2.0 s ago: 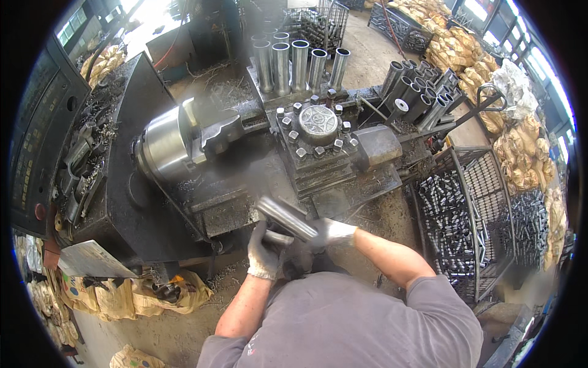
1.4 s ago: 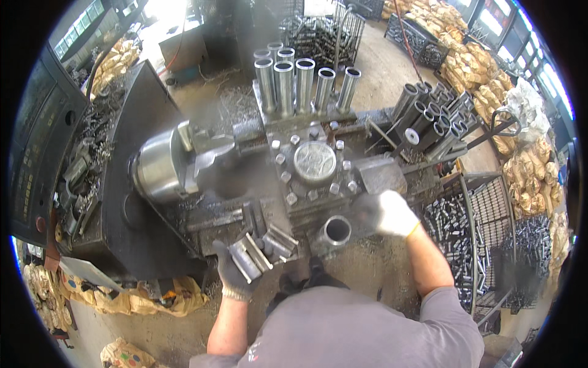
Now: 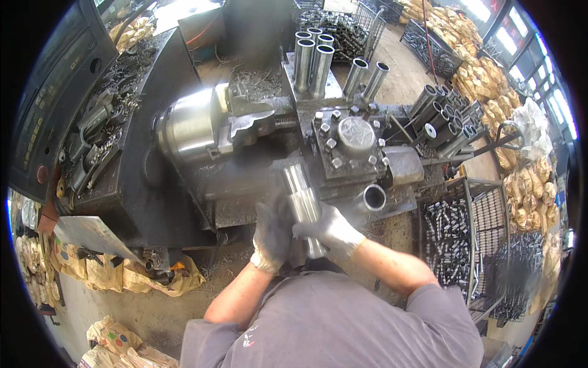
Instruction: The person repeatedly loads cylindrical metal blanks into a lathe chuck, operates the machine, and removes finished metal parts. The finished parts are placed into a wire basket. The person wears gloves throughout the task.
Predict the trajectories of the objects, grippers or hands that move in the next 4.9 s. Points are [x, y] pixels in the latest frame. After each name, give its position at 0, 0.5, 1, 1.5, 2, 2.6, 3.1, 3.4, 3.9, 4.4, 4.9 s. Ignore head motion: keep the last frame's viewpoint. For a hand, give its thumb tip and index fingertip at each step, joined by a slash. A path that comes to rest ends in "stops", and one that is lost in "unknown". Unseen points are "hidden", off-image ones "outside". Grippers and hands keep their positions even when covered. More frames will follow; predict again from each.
steel tube: [369, 200] [369, 200] [369, 200] [369, 200] [369, 200] [359, 209] [273, 367] outside outside outside outside
steel tube: [304, 208] [293, 97] [275, 122] [278, 117] [278, 115] [278, 115] hidden hidden hidden hidden hidden
steel half sleeve: [305, 205] [302, 94] hidden hidden hidden hidden hidden hidden hidden hidden hidden
left hand: [267, 202]/[298, 190] [300, 184]/[297, 183] [173, 279]/[186, 274] [166, 279]/[175, 280] [70, 144]/[50, 135] [290, 307]/[285, 304] outside outside [436, 362]/[440, 355] outside outside
right hand: [293, 233]/[300, 211] [323, 102]/[310, 82] [294, 134]/[288, 120] [299, 113]/[293, 90] [412, 185]/[413, 169] [362, 223]/[364, 191] [280, 362]/[272, 354] outside outside outside outside

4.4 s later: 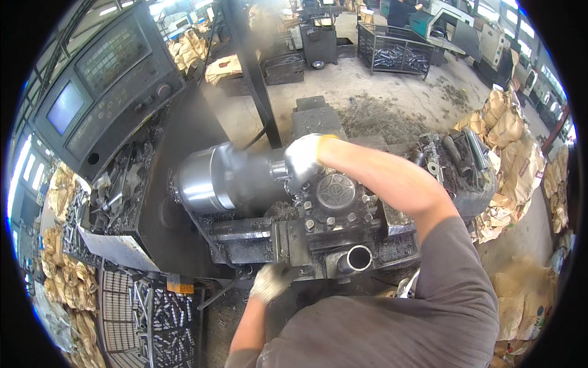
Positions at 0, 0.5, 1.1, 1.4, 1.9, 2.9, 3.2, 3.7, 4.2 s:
steel tube: [350, 261] [350, 261] [350, 261] [350, 261] [350, 261] [350, 261] [354, 258] [244, 273] [268, 149]
steel tube: [280, 170] [280, 170] [274, 167] [278, 166] [313, 102] [424, 307] hidden hidden hidden
steel half sleeve: hidden hidden hidden hidden [312, 106] [263, 275] [280, 286] [233, 253] hidden
steel half sleeve: hidden hidden hidden hidden [319, 94] [294, 258] [294, 258] [283, 250] [276, 147]
left hand: [284, 267]/[279, 266] [284, 282]/[281, 280] [216, 168]/[211, 153] [214, 151]/[212, 143] [220, 174]/[210, 157] [251, 254]/[272, 259] [265, 266]/[285, 268] [232, 249]/[250, 248] [234, 254]/[240, 242]
right hand: [302, 193]/[301, 177] [345, 140]/[342, 138] [289, 182]/[285, 170] [293, 185]/[296, 174] [329, 134]/[340, 100] [418, 314]/[422, 314] [352, 273]/[357, 249] [282, 261]/[293, 251] [302, 154]/[288, 135]

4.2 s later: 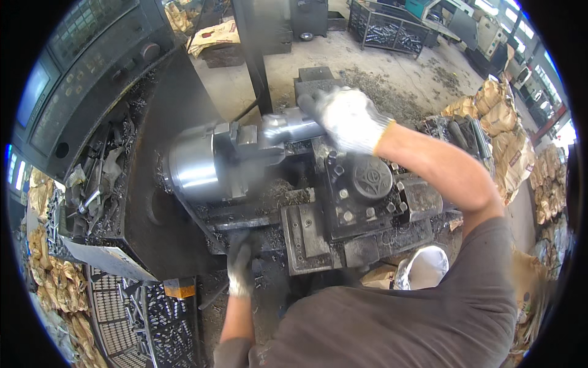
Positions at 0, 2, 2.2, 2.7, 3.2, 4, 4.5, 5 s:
left hand: [244, 248]/[247, 232] [226, 285]/[216, 278] outside outside outside outside outside outside
right hand: [329, 132]/[313, 109] [299, 328]/[292, 324] [276, 364]/[271, 362] outside outside [140, 317]/[139, 309] [143, 309]/[144, 305] [129, 333]/[128, 334]

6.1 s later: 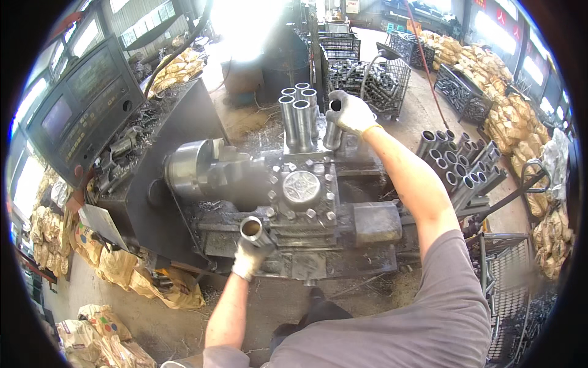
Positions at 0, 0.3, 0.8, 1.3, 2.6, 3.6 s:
steel tube: hidden [267, 159] [268, 161] [264, 161] [266, 160] [258, 264]
left hand: [277, 245]/[265, 226] [253, 237]/[241, 211] [218, 171]/[215, 138] [211, 161]/[209, 133] [207, 161]/[206, 136] [251, 264]/[258, 256]
right hand: [334, 114]/[339, 96] [321, 110]/[329, 101] [281, 179]/[290, 175] [279, 172]/[281, 168] [279, 178]/[280, 174] [274, 298]/[286, 284]

